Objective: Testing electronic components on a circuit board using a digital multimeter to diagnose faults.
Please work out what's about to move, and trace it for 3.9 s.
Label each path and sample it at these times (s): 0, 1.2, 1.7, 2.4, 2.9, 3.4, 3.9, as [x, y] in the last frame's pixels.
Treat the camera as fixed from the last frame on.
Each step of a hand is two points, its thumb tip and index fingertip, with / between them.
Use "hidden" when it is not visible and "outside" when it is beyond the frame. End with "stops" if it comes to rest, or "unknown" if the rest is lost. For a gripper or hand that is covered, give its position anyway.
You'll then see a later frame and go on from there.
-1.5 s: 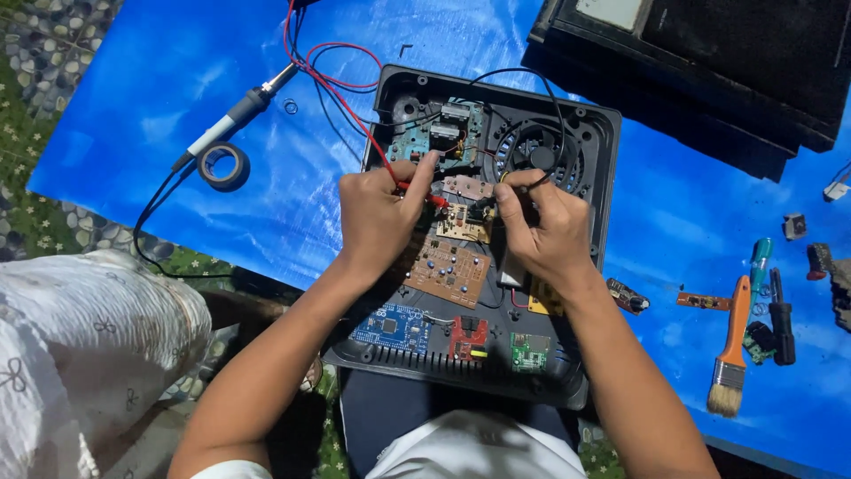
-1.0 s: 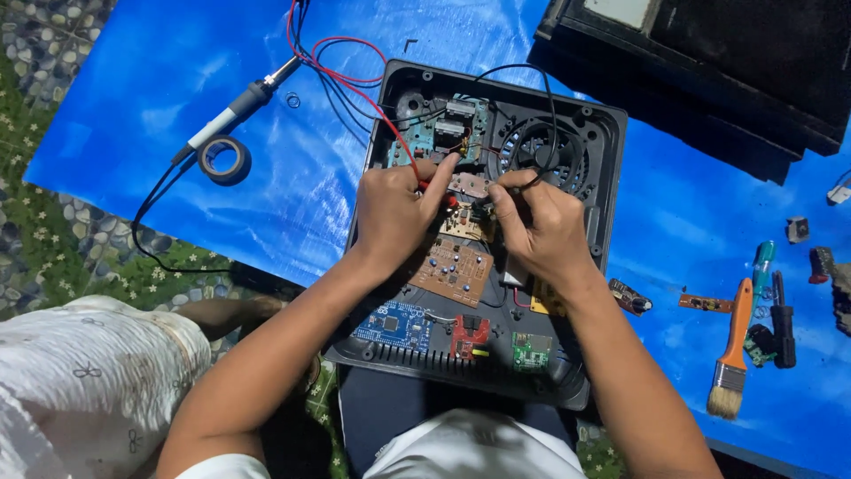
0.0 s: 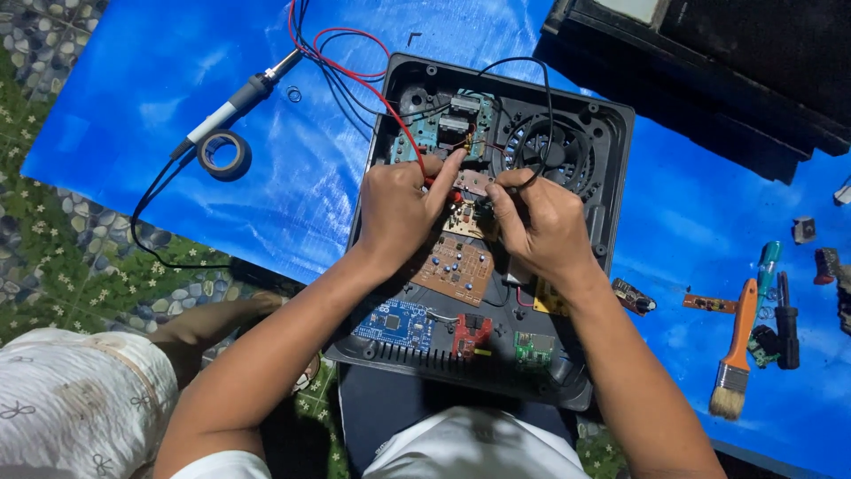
red multimeter probe: [440, 189] [379, 174] [355, 186] [359, 195] [359, 196] [355, 199] [338, 220]
black multimeter probe: [497, 197] [497, 195] [447, 178] [460, 247] [426, 253] [425, 257] [427, 242]
left hand: [460, 159]/[445, 190] [377, 133]/[380, 173] [354, 150]/[363, 190] [357, 158]/[369, 195] [355, 160]/[368, 199] [350, 159]/[363, 197] [329, 183]/[344, 222]
right hand: [494, 185]/[493, 184] [501, 184]/[500, 187] [456, 166]/[457, 171] [455, 251]/[439, 244] [431, 295]/[420, 274] [436, 296]/[428, 278] [438, 271]/[424, 253]

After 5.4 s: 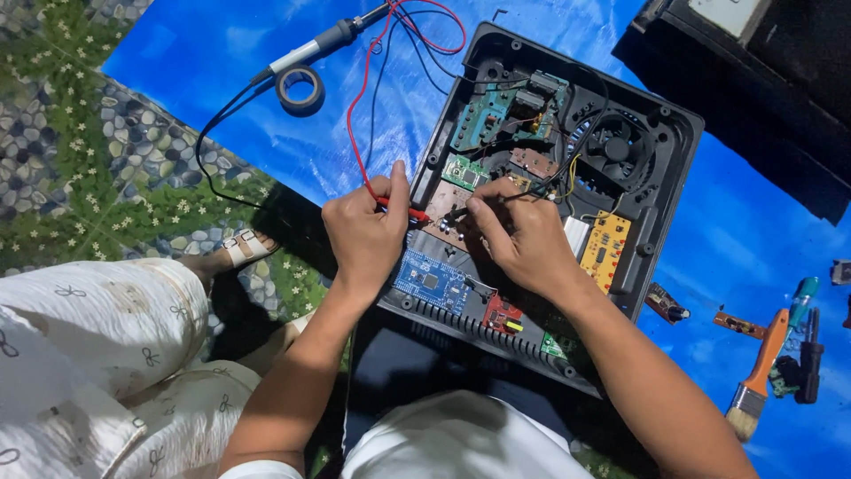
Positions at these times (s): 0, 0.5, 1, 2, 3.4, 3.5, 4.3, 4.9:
right hand: [473, 205]/[470, 210] [474, 204]/[470, 209] [475, 201]/[470, 206] [472, 203]/[468, 204] [475, 199]/[478, 215] [475, 198]/[480, 218] [467, 197]/[469, 201] [452, 192]/[461, 200]

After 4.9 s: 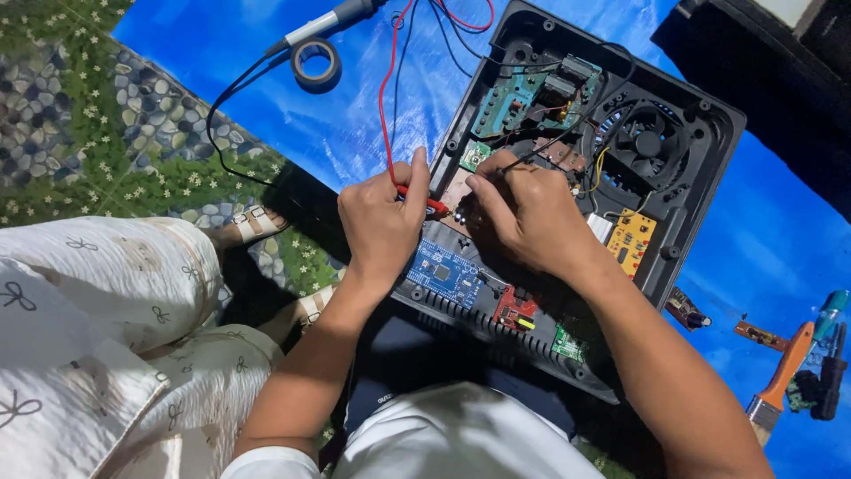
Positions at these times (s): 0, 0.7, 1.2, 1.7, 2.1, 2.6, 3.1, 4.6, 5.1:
red multimeter probe: [423, 200] [427, 199] [425, 197] [448, 180] stops
black multimeter probe: [481, 190] [486, 187] [498, 182] [519, 179] stops
left hand: [422, 156]/[416, 207] [424, 154]/[419, 205] [425, 152]/[422, 202] [453, 135]/[446, 188] [460, 137]/[448, 185] stops
right hand: [472, 182]/[480, 190] [477, 181]/[484, 190] [489, 175]/[496, 183] [518, 167]/[524, 178] [511, 163]/[511, 166] stops

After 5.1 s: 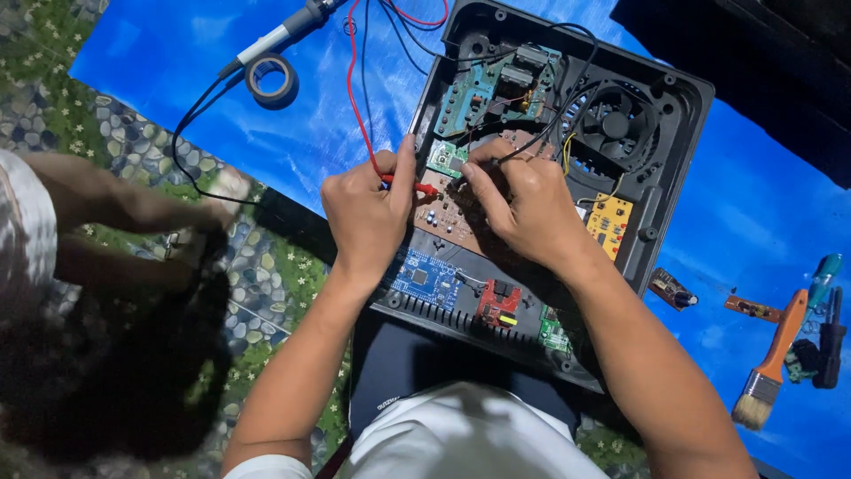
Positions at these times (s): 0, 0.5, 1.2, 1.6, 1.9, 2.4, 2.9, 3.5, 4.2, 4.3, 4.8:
red multimeter probe: [410, 185] [410, 183] [411, 184] [411, 183] [410, 185] [411, 183] [411, 183] [416, 185] [421, 185] stops
left hand: [414, 141]/[413, 192] [415, 140]/[413, 194] [412, 141]/[414, 193] [410, 143]/[410, 193] [412, 139]/[412, 191] [413, 141]/[413, 192] [417, 140]/[416, 191] [418, 142]/[417, 193] [429, 145]/[421, 201] [429, 143]/[421, 199] [436, 142]/[429, 198]

